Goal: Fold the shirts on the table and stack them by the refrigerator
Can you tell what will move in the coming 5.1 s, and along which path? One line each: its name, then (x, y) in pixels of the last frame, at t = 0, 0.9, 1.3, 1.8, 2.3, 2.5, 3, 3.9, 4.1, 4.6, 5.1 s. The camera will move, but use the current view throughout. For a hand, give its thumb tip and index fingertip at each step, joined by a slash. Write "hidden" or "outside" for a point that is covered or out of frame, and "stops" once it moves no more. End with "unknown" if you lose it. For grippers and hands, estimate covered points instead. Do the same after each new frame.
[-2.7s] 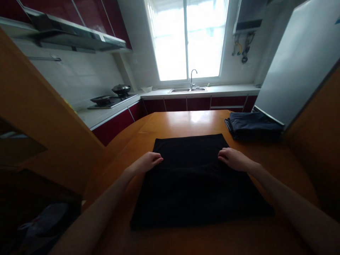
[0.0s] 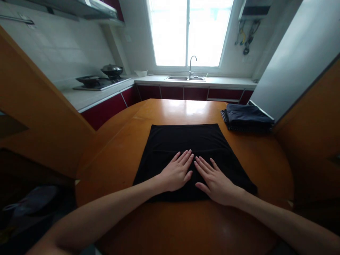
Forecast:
left hand: (192, 173)/(195, 157) (180, 188)/(186, 167) (158, 203)/(165, 179) (146, 196)/(157, 176) (178, 164)/(180, 150) (162, 162)/(163, 149) (161, 145)/(161, 136) (154, 128)/(153, 125) (154, 128)/(155, 121) (156, 126)/(157, 126) (149, 130)/(148, 130)
right hand: (196, 185)/(192, 163) (210, 178)/(208, 158) (230, 179)/(226, 162) (227, 180)/(226, 162) (193, 168)/(191, 153) (209, 161)/(206, 150) (208, 142)/(208, 136) (214, 128)/(214, 124) (214, 128)/(217, 122) (214, 126)/(213, 126) (221, 132)/(219, 132)

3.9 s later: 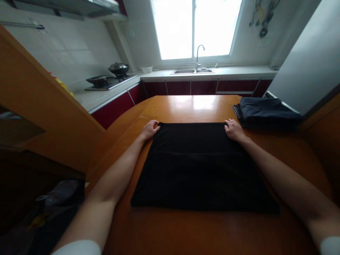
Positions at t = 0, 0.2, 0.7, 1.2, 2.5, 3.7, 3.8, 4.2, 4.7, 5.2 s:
black shirt: (197, 161) (198, 160) (197, 160) (198, 165) (202, 183) (201, 180) (202, 180) (202, 179) (200, 177) (200, 177)
left hand: (160, 127)/(159, 124) (160, 127)/(160, 120) (162, 125)/(162, 125) (154, 130)/(153, 130) (128, 203)/(131, 203) (153, 202)/(159, 200) (151, 200)/(157, 199) (149, 211)/(152, 211) (204, 172)/(205, 154) (164, 170)/(161, 154)
right hand: (225, 126)/(225, 121) (225, 125)/(228, 119) (226, 123)/(224, 123) (235, 131)/(232, 130) (286, 204)/(273, 200) (254, 209)/(250, 206) (256, 208)/(251, 207) (262, 216)/(261, 219) (200, 167)/(198, 151) (231, 165)/(232, 150)

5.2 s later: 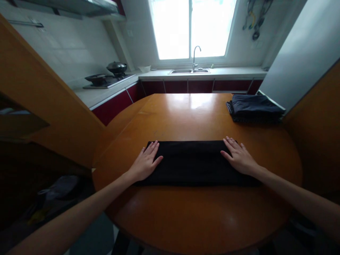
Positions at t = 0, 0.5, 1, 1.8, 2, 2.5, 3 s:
black shirt: (194, 162) (195, 163) (193, 161) (187, 141) (187, 144) stops
left hand: (162, 157)/(160, 144) (158, 142)/(157, 140) (156, 144)/(152, 140) (144, 156)/(148, 156) (157, 154)/(160, 146) (175, 138)/(173, 130) (177, 135)/(174, 127)
right hand: (222, 152)/(223, 140) (226, 141)/(227, 140) (226, 142)/(230, 140) (232, 152)/(228, 152) (219, 146)/(217, 147) (203, 137)/(205, 128) (226, 128)/(228, 126)

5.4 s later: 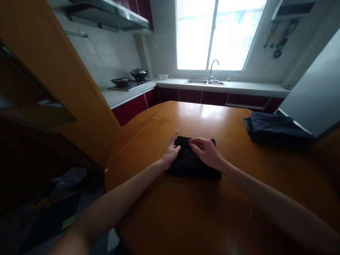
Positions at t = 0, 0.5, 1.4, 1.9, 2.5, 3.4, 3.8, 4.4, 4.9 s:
right hand: (190, 148)/(187, 144) (215, 173)/(204, 157) (219, 176)/(203, 161) (217, 177)/(199, 163) (200, 146)/(198, 137) (210, 169)/(206, 152) (212, 168)/(198, 153) (221, 172)/(205, 157) (230, 173)/(220, 159)

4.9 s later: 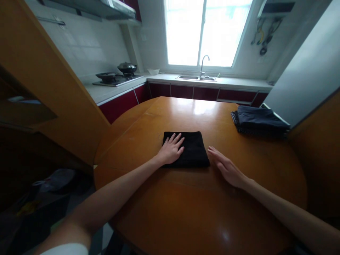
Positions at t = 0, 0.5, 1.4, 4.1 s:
black shirt: (185, 149) (185, 149) (182, 149) (258, 115)
left hand: (183, 147)/(184, 138) (182, 144)/(181, 134) (167, 143)/(164, 140) unknown
right hand: (217, 161)/(208, 149) (192, 140)/(192, 133) (200, 143)/(201, 144) (274, 108)/(273, 106)

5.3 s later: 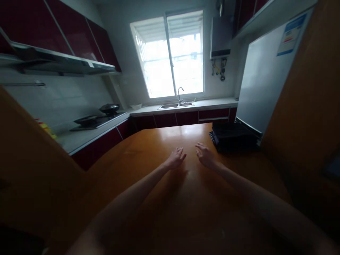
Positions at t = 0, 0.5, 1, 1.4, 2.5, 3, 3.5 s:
black shirt: (234, 132) (234, 132) (234, 132) (234, 132) (231, 133) (180, 165) (172, 168)
left hand: (186, 154)/(183, 149) (175, 175)/(177, 166) (176, 176)/(178, 167) (175, 175)/(180, 169) (174, 172)/(171, 177) (160, 163)/(159, 158) (186, 190)/(188, 191)
right hand: (198, 150)/(195, 145) (176, 175)/(174, 166) (176, 176)/(175, 167) (178, 172)/(177, 171) (222, 140)/(220, 139) (160, 201)/(160, 204) (186, 160)/(187, 155)

